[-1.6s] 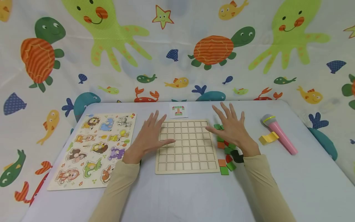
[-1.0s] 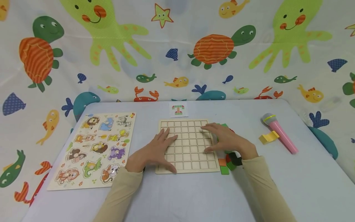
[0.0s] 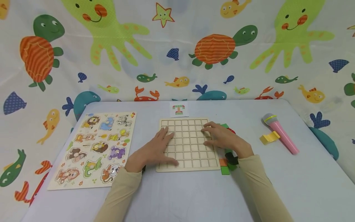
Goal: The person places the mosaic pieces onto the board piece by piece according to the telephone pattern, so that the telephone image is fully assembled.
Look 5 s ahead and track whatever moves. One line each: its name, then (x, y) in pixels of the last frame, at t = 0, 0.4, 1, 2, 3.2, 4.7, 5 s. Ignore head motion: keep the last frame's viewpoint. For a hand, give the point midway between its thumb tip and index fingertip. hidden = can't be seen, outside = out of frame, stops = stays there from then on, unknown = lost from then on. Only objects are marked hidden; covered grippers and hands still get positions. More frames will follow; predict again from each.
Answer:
red quarter-circle tile: hidden hidden hidden (233, 133) (234, 133) (200, 125) (199, 127)
left hand: (172, 148) (168, 138) (166, 139) unknown
right hand: (200, 137) (203, 135) (221, 129) (230, 134) (232, 134) (197, 125) (195, 126)

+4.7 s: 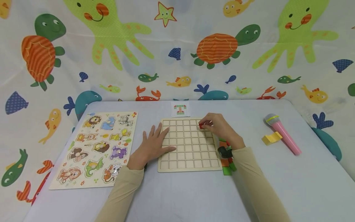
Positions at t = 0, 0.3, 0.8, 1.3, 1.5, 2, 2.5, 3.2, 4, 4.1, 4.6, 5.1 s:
right hand: (198, 126) (197, 127) (197, 127) (196, 127) (196, 127) (197, 128) (216, 124) (221, 126) (223, 126) (223, 125) (225, 125) (225, 121)

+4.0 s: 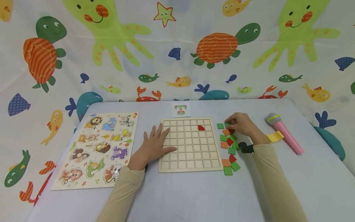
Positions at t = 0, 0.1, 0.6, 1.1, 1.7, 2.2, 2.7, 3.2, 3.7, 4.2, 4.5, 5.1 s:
green square tile: (227, 125) (227, 125) (230, 124) (229, 121) (208, 115) (194, 124) (194, 127) stops
right hand: (223, 126) (223, 125) (226, 125) (226, 121) (205, 115) (191, 123) (191, 126) stops

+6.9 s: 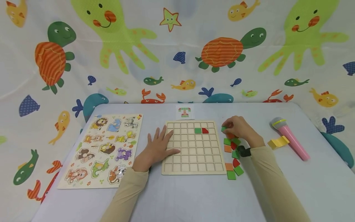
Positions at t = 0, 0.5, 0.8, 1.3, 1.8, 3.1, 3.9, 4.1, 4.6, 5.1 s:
green square tile: (224, 129) (223, 129) (223, 129) (216, 127) (196, 128) (190, 130) stops
right hand: (220, 130) (220, 130) (220, 130) (214, 128) (193, 129) (187, 129) (186, 130) (186, 131) (186, 134) (205, 133)

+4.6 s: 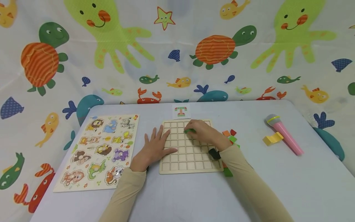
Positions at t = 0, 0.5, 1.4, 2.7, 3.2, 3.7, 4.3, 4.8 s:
green square tile: (231, 151) (231, 151) (231, 151) (231, 150) (231, 150) (230, 150) (222, 142) (198, 129)
right hand: (183, 133) (201, 132) (224, 137) (226, 152) (228, 153) (227, 152) (219, 142) (196, 131)

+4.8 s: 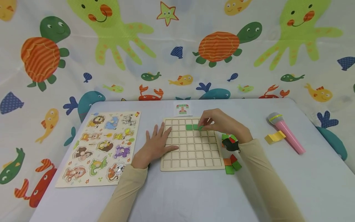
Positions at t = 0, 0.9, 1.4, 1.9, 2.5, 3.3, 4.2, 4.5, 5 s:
green square tile: (199, 128) (182, 127) stops
right hand: (198, 130) (177, 127) (177, 127) (176, 126) (177, 127) (177, 128) (186, 127) (203, 123) (224, 123)

